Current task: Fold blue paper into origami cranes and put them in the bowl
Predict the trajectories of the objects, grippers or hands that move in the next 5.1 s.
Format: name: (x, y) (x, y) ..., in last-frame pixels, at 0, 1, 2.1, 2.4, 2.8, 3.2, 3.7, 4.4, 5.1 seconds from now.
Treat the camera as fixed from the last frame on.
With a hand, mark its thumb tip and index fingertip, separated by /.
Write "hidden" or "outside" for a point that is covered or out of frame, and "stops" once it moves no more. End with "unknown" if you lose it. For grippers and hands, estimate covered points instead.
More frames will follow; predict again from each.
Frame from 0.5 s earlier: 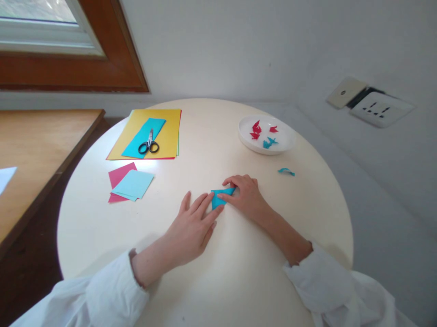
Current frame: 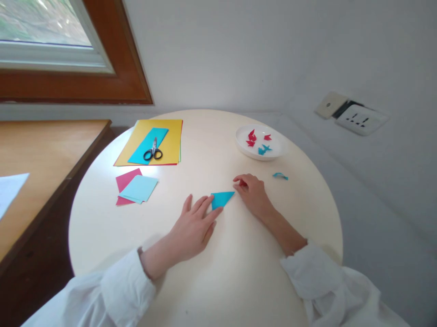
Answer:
folded blue origami paper: (221, 200) (220, 200) (217, 200) (217, 200) (218, 199) (218, 199) (219, 200) (211, 200) (206, 202)
left hand: (212, 222)/(222, 209) (211, 234)/(220, 217) (214, 231)/(219, 212) (214, 230)/(220, 212) (213, 230)/(219, 212) (212, 231)/(220, 214) (211, 226)/(219, 217) (211, 188)/(211, 182) (204, 196)/(211, 185)
right hand: (237, 183)/(233, 182) (222, 216)/(213, 204) (223, 213)/(217, 207) (225, 209)/(218, 204) (232, 201)/(227, 195) (234, 200)/(232, 190) (221, 201)/(220, 189) (221, 191)/(215, 199) (218, 196)/(210, 202)

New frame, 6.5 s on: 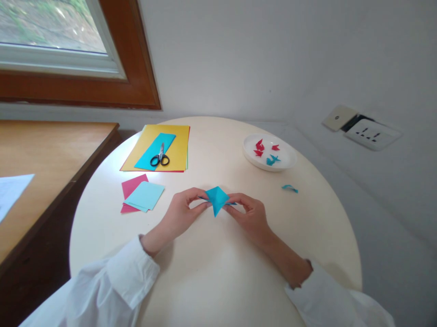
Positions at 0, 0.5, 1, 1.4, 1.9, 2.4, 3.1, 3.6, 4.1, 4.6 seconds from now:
right hand: (222, 206)/(224, 205) (218, 207)/(222, 206) (216, 206)/(227, 199) (217, 210)/(225, 200) (211, 207)/(222, 199) (219, 200)/(225, 194) (216, 202)/(220, 199) (219, 199)/(221, 204) stops

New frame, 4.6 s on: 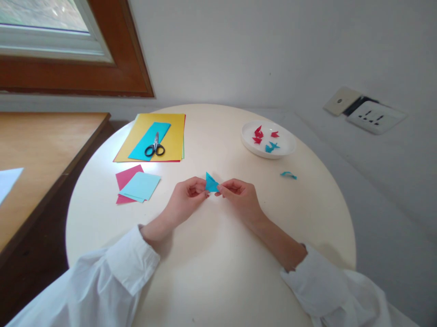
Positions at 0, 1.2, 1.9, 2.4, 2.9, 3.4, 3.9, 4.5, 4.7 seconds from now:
left hand: (210, 194)/(210, 190) (208, 192)/(207, 195) (211, 187)/(207, 184) (216, 187)/(214, 195) (215, 190)/(213, 197) (215, 193)/(214, 202) (216, 191)/(213, 200) (212, 186)/(208, 195) (217, 191)/(209, 199)
right hand: (217, 187)/(219, 191) (217, 188)/(220, 190) (216, 188)/(221, 190) (214, 188)/(220, 190) (213, 189)/(214, 184) (213, 190)/(215, 195) (214, 190)/(216, 195) (212, 193)/(213, 196) (211, 195)/(212, 198)

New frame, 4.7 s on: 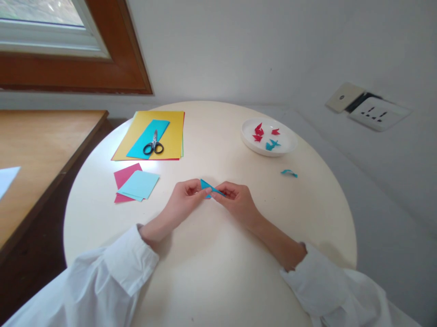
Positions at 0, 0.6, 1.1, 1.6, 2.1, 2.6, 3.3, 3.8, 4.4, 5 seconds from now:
folded blue origami paper: (208, 187) (206, 187) (211, 183) (214, 184) (215, 184) (214, 191) (213, 198) (215, 198) (214, 197) (214, 193)
right hand: (211, 193)/(212, 197) (212, 192)/(217, 198) (214, 189)/(217, 194) (215, 188)/(216, 191) (212, 190)/(214, 194) (210, 192)/(217, 201) (217, 184)/(217, 190) stops

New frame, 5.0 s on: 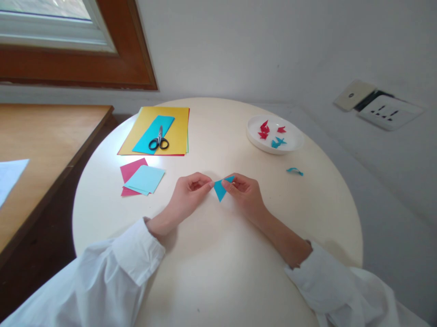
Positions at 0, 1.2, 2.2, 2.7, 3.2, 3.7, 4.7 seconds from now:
left hand: (217, 182)/(212, 190) (223, 190)/(215, 198) (222, 186)/(224, 182) (220, 186)/(224, 180) (218, 183)/(222, 180) (218, 188)/(223, 182) (217, 187)/(217, 186)
right hand: (221, 182)/(223, 189) (224, 180)/(226, 189) (220, 189)/(218, 182) (219, 190)/(218, 183) (218, 190)/(217, 182) (222, 187)/(219, 183) (219, 185)/(220, 183)

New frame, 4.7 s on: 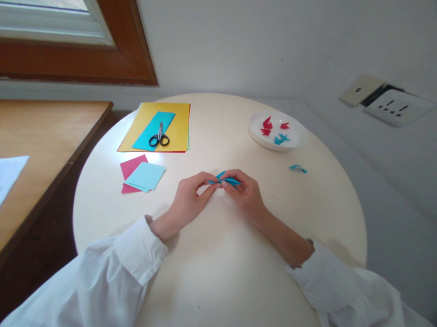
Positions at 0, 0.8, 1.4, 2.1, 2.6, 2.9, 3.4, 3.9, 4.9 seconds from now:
folded blue origami paper: (223, 180) (232, 181) stops
left hand: (218, 185)/(219, 183) (224, 182)/(218, 187) (226, 187)/(217, 184) (225, 185)/(218, 189) (224, 184)/(211, 184) (227, 186)/(211, 185) (227, 184)/(212, 182) stops
right hand: (221, 183)/(222, 180) (226, 179)/(227, 181) (229, 178)/(230, 180) (228, 180)/(230, 179) stops

